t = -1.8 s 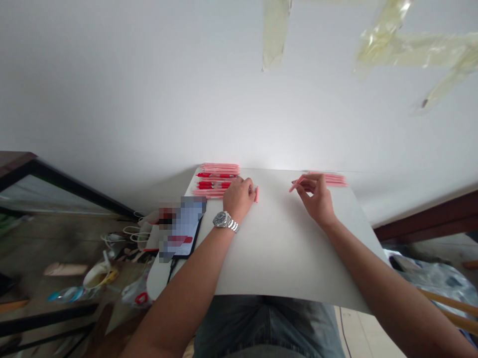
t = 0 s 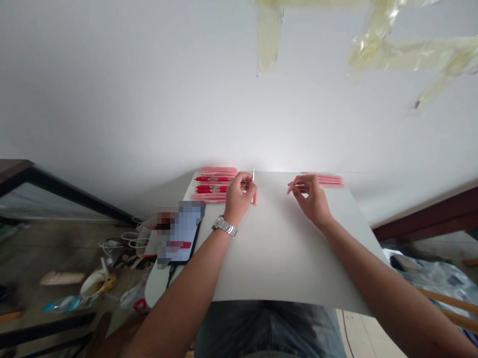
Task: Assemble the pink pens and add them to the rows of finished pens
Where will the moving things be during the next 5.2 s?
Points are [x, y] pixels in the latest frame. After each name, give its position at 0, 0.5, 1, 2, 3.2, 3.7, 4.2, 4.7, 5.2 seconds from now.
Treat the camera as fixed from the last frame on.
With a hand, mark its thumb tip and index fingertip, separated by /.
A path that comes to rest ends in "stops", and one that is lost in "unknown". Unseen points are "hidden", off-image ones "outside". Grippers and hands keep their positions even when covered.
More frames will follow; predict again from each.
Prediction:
pink pen barrel: [293, 185] [293, 185] [292, 187] [289, 185] [288, 197] [288, 197] [290, 195] stops
white ink refill: [253, 185] [257, 185] [257, 186] [254, 181] [268, 186] [269, 187] [272, 183] [276, 179] [277, 179]
left hand: [253, 184]/[253, 180] [256, 183]/[252, 181] [257, 182]/[252, 182] [253, 178]/[249, 180] [270, 188]/[266, 188] [273, 191]/[272, 191] [262, 183]/[263, 183] [250, 188]/[254, 187] [254, 195]/[256, 193]
right hand: [293, 188]/[297, 181] [291, 189]/[295, 180] [290, 190]/[292, 187] [290, 192]/[290, 188] [285, 199]/[278, 192] [286, 200]/[278, 193] [288, 197]/[281, 190] [291, 194]/[285, 187] [291, 194]/[285, 188]

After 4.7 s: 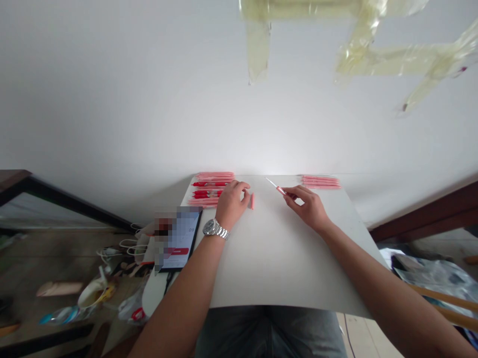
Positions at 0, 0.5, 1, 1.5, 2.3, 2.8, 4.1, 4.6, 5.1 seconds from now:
white ink refill: [272, 183] [273, 183] [271, 184] [268, 187] [266, 189] [266, 191] [268, 188] stops
left hand: [247, 193]/[251, 191] [251, 199]/[253, 197] [251, 198]/[253, 197] [254, 191]/[252, 188] [255, 186]/[253, 184] [257, 187]/[255, 184] [254, 191]/[255, 188] [254, 197]/[255, 196] [254, 199]/[255, 198]

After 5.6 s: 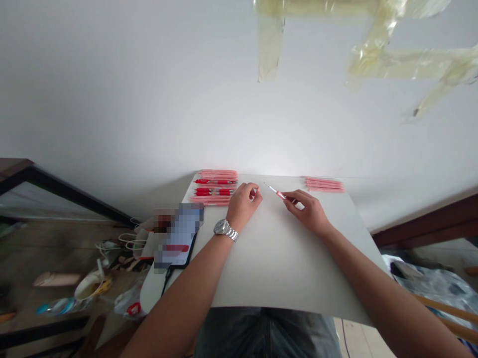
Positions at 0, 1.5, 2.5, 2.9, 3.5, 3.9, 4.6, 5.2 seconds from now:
pink pen barrel: [288, 199] [286, 201] [285, 200] [282, 199] [281, 197] [280, 196] stops
short pink pen tip section: [256, 191] [259, 185] [266, 189] [265, 189] [264, 188] [263, 188] [261, 186] [259, 185]
left hand: [259, 193]/[260, 192] [255, 180]/[253, 181] [265, 188]/[264, 188] [270, 193]/[269, 194] [269, 191]/[268, 192] [268, 192]/[269, 189] [266, 190]/[266, 189] [263, 188]/[263, 187]

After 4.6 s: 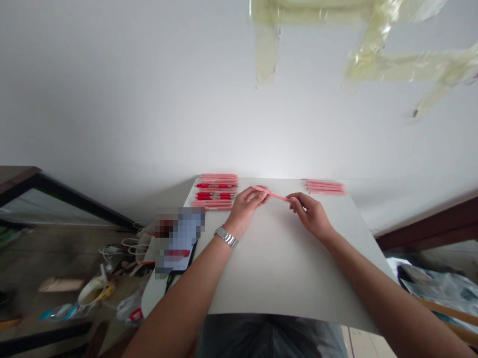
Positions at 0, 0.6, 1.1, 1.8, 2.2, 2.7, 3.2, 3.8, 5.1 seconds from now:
left hand: [266, 194]/[267, 192] [264, 191]/[263, 191] [265, 192]/[264, 192] [265, 193]/[266, 191] [266, 194]/[266, 193] [262, 190]/[264, 190] [258, 188]/[264, 188] [259, 189]/[266, 189] [262, 191]/[261, 189]

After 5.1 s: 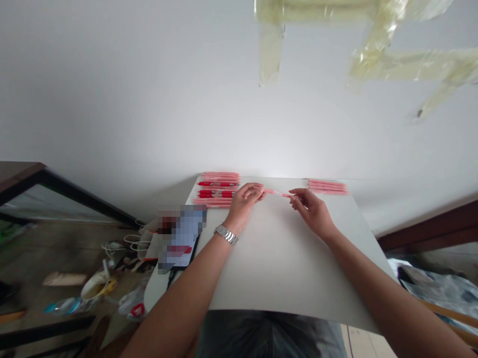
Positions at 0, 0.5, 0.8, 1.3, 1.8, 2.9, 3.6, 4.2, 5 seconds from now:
pink pen barrel: [282, 194] [287, 195] [293, 199] [292, 197] [291, 194] [282, 209] [281, 197] [287, 200] [326, 195]
left hand: [263, 190]/[262, 187] [275, 202]/[272, 200] [284, 210]/[282, 208] [283, 210]/[280, 210] [279, 204]/[276, 201] [286, 212]/[283, 208] [264, 189]/[263, 188] [273, 196]/[270, 195] [271, 200]/[272, 202]
right hand: [292, 199]/[290, 195] [305, 190]/[300, 188] [308, 189]/[312, 188] [301, 191]/[304, 188] [304, 190]/[308, 187] [292, 197]/[294, 191] [287, 204]/[288, 203] [291, 204]/[287, 200] [328, 197]/[324, 196]

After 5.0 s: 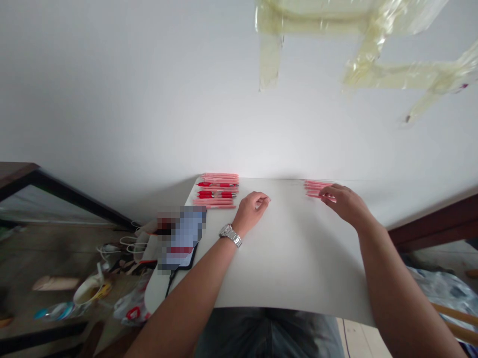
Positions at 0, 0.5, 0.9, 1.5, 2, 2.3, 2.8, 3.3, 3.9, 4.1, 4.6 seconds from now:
left hand: [270, 200]/[271, 202] [269, 200]/[271, 202] [269, 200]/[271, 203] [269, 200]/[270, 203] [269, 201]/[270, 203] [269, 201]/[270, 203] [261, 200]/[262, 203] [237, 189]/[240, 184] [230, 187]/[235, 178] [229, 187]/[234, 178] [231, 187]/[234, 183]
right hand: [324, 198]/[320, 197] [326, 197]/[322, 194] [325, 195]/[321, 193] [324, 197]/[322, 190] [294, 201]/[301, 206] [289, 203]/[295, 210] stops

